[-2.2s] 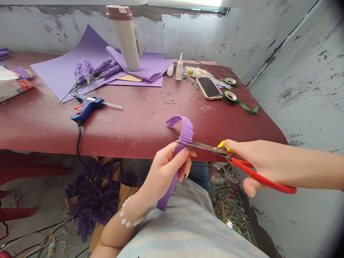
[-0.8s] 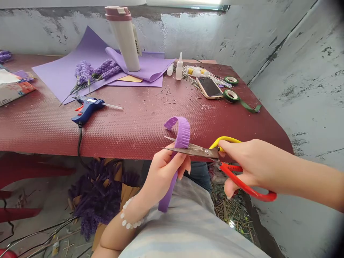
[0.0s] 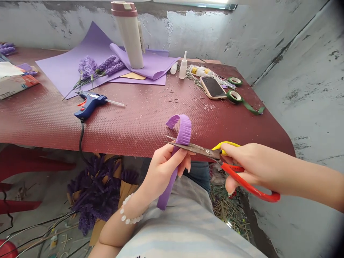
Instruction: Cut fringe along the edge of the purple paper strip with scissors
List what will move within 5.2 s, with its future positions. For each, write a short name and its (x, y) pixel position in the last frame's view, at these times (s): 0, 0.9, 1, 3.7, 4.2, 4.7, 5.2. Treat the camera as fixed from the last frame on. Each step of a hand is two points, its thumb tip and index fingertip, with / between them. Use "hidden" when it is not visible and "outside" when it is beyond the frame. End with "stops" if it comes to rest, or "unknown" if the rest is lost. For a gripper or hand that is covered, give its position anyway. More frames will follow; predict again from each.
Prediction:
purple paper strip: (182, 142) (185, 145) (185, 145) (186, 147) (187, 147) (177, 140) (182, 143)
scissors with red and yellow handles: (221, 157) (229, 157) (229, 157) hidden hidden (225, 160) (225, 160)
left hand: (190, 145)/(187, 161) (189, 141)/(196, 157) (189, 142)/(196, 157) (189, 142)/(200, 163) (190, 143)/(198, 163) (184, 140)/(182, 157) (188, 144)/(187, 165)
right hand: (216, 179)/(228, 167) (227, 171)/(241, 172) (236, 186)/(240, 172) unknown

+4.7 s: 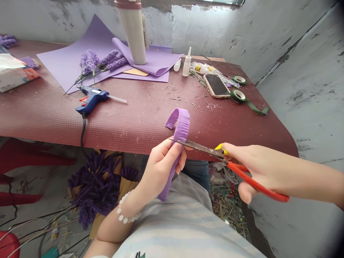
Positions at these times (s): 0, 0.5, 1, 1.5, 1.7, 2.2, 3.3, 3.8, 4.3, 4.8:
purple paper strip: (180, 138) (185, 141) (187, 143) (190, 145) (190, 144) (186, 143) (185, 139) (187, 142) (181, 138) (189, 142)
left hand: (187, 138)/(184, 155) (190, 142)/(188, 163) (192, 141)/(198, 159) (194, 144)/(201, 162) (192, 143)/(202, 162) (192, 145)/(195, 159) (195, 143)/(185, 161) (192, 142)/(197, 159) (186, 138)/(184, 155) (195, 144)/(198, 160)
right hand: (225, 196)/(234, 171) (222, 176)/(230, 172) unknown

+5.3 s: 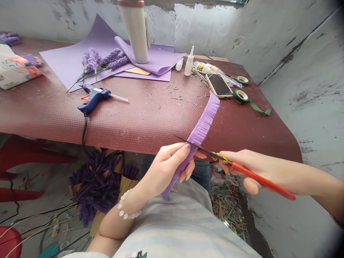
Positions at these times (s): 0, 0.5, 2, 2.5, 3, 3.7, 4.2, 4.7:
purple paper strip: (192, 144) (191, 148) (190, 150) (193, 147) (183, 137) (188, 140) (188, 144) (190, 146)
left hand: (196, 141)/(205, 161) (194, 142)/(206, 163) (194, 138)/(201, 163) (195, 140)/(202, 163) (189, 138)/(186, 155) (196, 141)/(191, 158) (192, 141)/(197, 160) (192, 140)/(198, 164)
right hand: (231, 187)/(237, 176) (227, 187)/(236, 176) (226, 191)/(234, 184) unknown

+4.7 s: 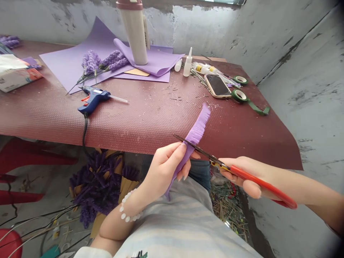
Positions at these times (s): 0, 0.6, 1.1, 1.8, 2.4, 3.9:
purple paper strip: (189, 146) (188, 146) (177, 136) (185, 141) (186, 141) (188, 105)
scissors with red and yellow handles: (230, 165) (229, 167) (229, 162) (221, 157) (222, 158) (226, 111)
left hand: (191, 140)/(198, 163) (189, 139)/(199, 161) (181, 137)/(181, 155) (190, 143)/(184, 160) (193, 142)/(185, 159) (202, 88)/(203, 102)

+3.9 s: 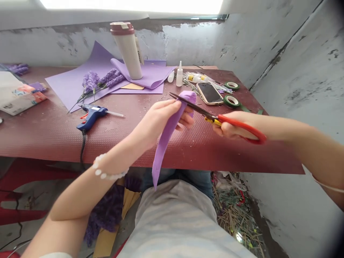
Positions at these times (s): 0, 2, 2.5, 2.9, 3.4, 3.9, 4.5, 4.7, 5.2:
purple paper strip: (175, 118) (161, 51) (170, 99) (171, 110) (170, 116) (166, 112) (165, 112) (165, 112) (163, 115)
scissors with red and yellow handles: (216, 118) (199, 103) (200, 103) (207, 112) (203, 115) (198, 106) (201, 112) (202, 115) (202, 117)
left hand: (188, 101)/(191, 113) (194, 8)/(189, 33) (177, 83)/(173, 97) (184, 93)/(182, 107) (181, 93)/(181, 113) (179, 90)/(182, 106) (179, 90)/(182, 104) (179, 90)/(181, 104) (180, 93)/(177, 108)
right hand: (211, 129)/(230, 127) (190, 108)/(200, 108) (199, 113)/(199, 116) (203, 121)/(205, 126) (201, 126)/(206, 127) (206, 97)/(209, 120) (203, 116)/(210, 122) (202, 120)/(213, 124) (202, 128)/(208, 121)

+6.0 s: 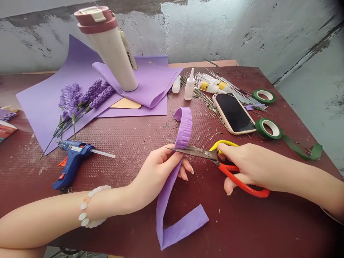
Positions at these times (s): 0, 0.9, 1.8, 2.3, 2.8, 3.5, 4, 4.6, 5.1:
scissors with red and yellow handles: (218, 158) (217, 157) (230, 161) (230, 161) (230, 161) (230, 160) (227, 159) (223, 158) (222, 160)
left hand: (194, 147)/(187, 162) (191, 145)/(189, 158) (192, 146)/(185, 166) (190, 145)/(191, 162) (192, 145)/(186, 163) (190, 144)/(187, 162) (196, 155)/(196, 167) (192, 148)/(189, 157) (194, 149)/(190, 160)
right hand: (213, 185)/(226, 166) (217, 171)/(225, 162) (225, 173)/(245, 171) (226, 173)/(244, 174) (226, 178)/(245, 174) (228, 177)/(245, 175) unknown

